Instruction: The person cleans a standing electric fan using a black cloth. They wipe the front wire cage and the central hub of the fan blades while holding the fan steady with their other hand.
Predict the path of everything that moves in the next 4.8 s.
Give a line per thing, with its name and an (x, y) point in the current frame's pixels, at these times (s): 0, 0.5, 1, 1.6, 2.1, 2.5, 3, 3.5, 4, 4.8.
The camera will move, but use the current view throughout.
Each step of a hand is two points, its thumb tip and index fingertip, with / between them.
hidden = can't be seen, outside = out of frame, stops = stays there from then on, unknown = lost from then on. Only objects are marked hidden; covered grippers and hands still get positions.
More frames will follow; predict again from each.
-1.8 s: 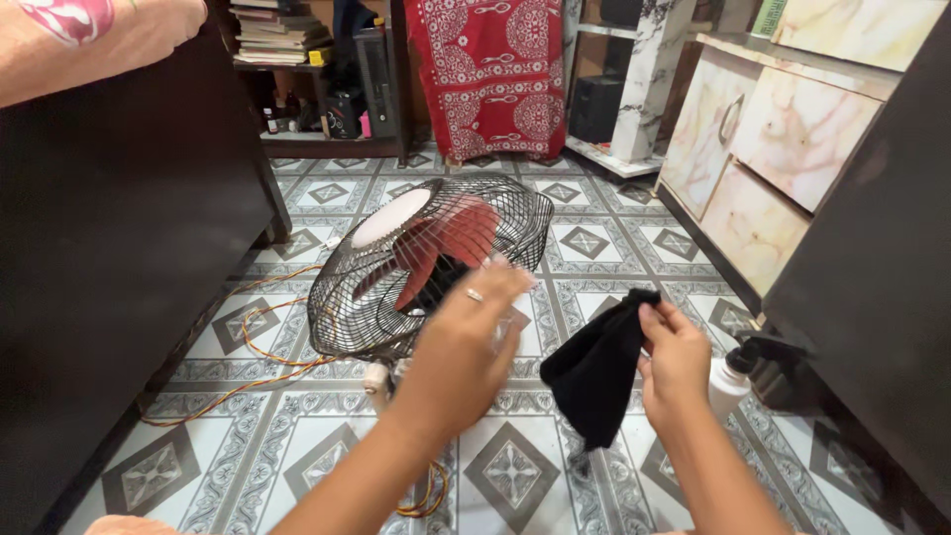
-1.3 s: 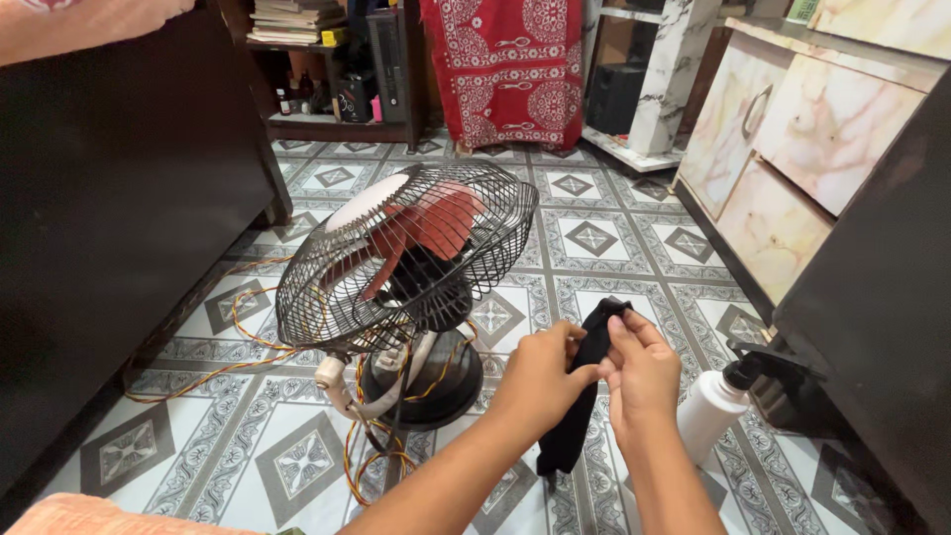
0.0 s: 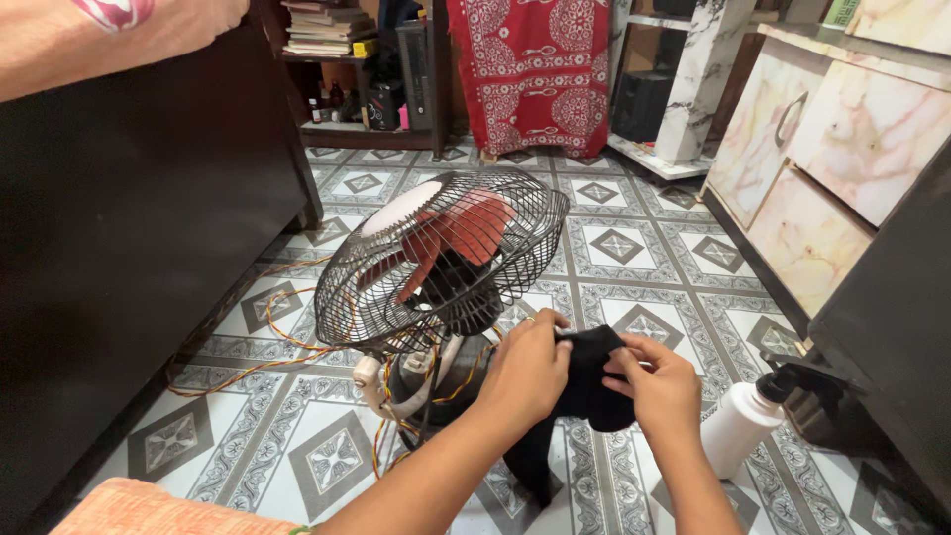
black cloth: (582, 383) (565, 407) (477, 374) (475, 370) (482, 371) (495, 405) (518, 401) (495, 428) (475, 436) (511, 409)
black electric fan with red blades: (443, 279) (443, 279) (440, 278) (436, 275) (430, 275) (425, 275) (419, 280) stops
left hand: (567, 341)/(560, 326) (493, 358)/(519, 341) (446, 289)/(442, 241) (447, 288)/(442, 240) (446, 290)/(444, 244) (446, 290)/(444, 245) (497, 342)/(501, 294) (490, 361)/(486, 346) (481, 360)/(483, 349) (492, 346)/(490, 338)
right hand: (620, 350)/(617, 338) (593, 327)/(598, 313) (522, 289)/(528, 276) (497, 287)/(516, 290) (503, 291)/(520, 306) (523, 348)/(534, 332) (537, 341)/(544, 328) (539, 353)/(537, 335) (507, 375)/(517, 358) (555, 347)/(577, 346)

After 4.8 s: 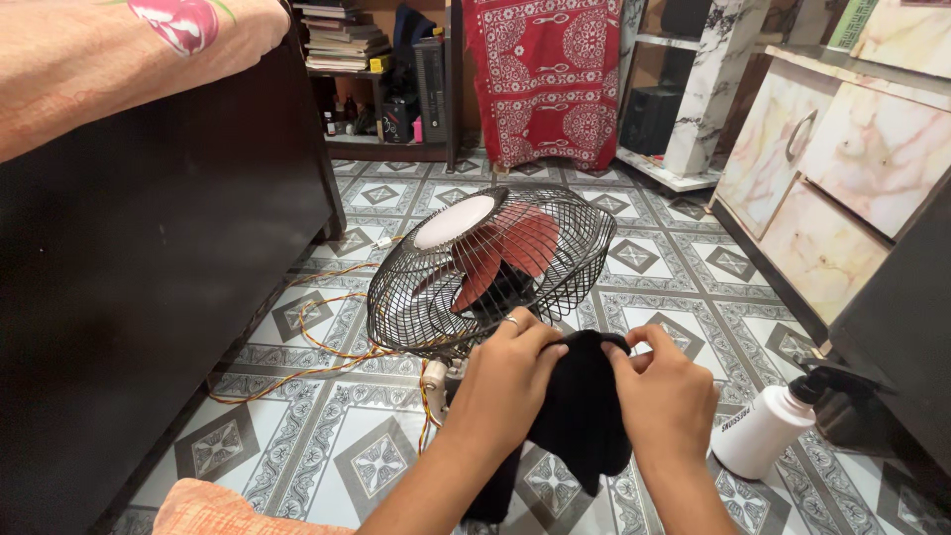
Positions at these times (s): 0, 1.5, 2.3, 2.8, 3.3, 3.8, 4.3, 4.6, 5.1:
black cloth: (576, 409) (586, 381) (528, 393) (512, 409) (515, 416) (565, 400) (589, 359) (578, 340) (569, 330)
left hand: (564, 348)/(558, 341) (473, 290)/(477, 257) (481, 303)/(478, 260) (484, 303)/(481, 261) (488, 310)/(487, 268) (517, 336)/(481, 263) (513, 324)/(472, 257) (515, 326)/(482, 255) (528, 315)/(474, 226)
right hand: (610, 350)/(629, 349) (606, 326)/(614, 315) (547, 325)/(572, 334) (544, 320)/(573, 333) (547, 344)/(572, 352) (621, 342)/(640, 323) (643, 268)/(645, 255) (612, 258)/(618, 243) (585, 234)/(594, 226)

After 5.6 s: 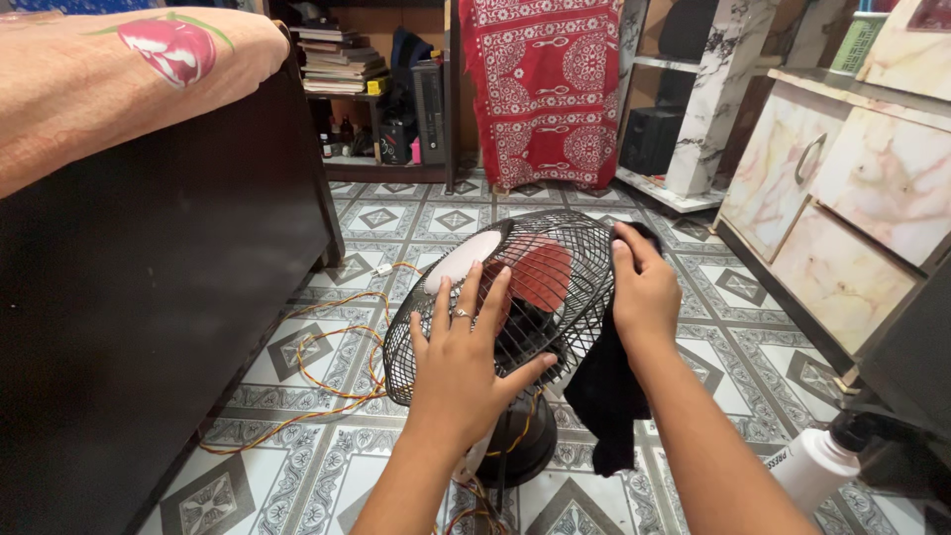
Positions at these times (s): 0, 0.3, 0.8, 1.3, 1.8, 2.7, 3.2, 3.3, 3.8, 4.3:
black cloth: (606, 380) (626, 332) (614, 387) (644, 371) (563, 459) (584, 425) (599, 448) (597, 435) (625, 466) (696, 481)
left hand: (554, 361)/(502, 271) (551, 359)/(503, 272) (552, 360)/(502, 271) (554, 366)/(504, 270) (550, 386)/(510, 273) (547, 383)/(506, 274) (547, 392)/(511, 273) (547, 395)/(511, 274) (633, 391)/(630, 319) (696, 385)/(680, 371)
right hand: (618, 242)/(619, 227) (572, 320)/(584, 286) (623, 237)/(617, 231) (574, 333)/(584, 294) (556, 360)/(539, 341) (582, 359)/(565, 346) (601, 329)/(609, 289) (606, 329)/(611, 286) (635, 341)/(650, 334) (712, 384)/(727, 372)

